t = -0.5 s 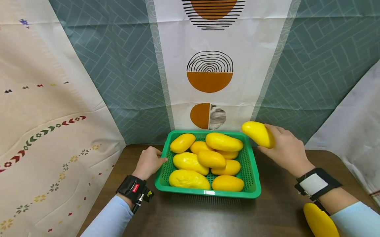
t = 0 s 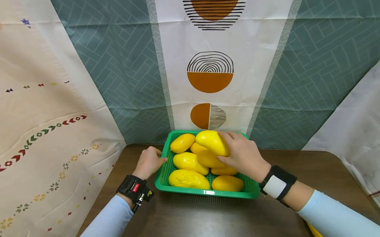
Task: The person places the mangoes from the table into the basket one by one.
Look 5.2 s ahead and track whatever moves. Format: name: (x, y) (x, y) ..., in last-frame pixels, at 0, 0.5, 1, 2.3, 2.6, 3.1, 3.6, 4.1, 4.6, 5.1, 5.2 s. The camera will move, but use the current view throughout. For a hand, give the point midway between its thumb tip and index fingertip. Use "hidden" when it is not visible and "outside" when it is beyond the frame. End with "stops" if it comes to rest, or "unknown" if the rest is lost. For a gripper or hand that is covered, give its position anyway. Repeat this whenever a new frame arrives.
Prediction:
large yellow mango: (214, 143) (191, 154) (185, 158) (187, 164) stops
golden yellow mango: (316, 230) (316, 230) (316, 230) (316, 230) (316, 230) (316, 230) (316, 230) (318, 220) (316, 218) (313, 217) (310, 215)
right hand: (217, 145) (193, 156) (185, 162) (203, 152) (223, 150) (257, 160) (288, 184) (299, 203) (299, 211) (299, 212) (296, 208)

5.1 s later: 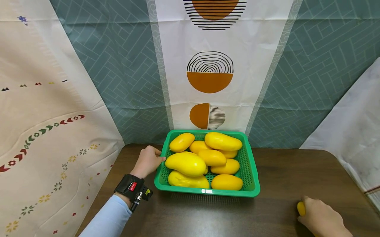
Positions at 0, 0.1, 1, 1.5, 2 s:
golden yellow mango: (312, 217) (309, 215) (261, 163) (232, 173) (230, 178)
right hand: (297, 211) (294, 208) (248, 158) (221, 175) (218, 180)

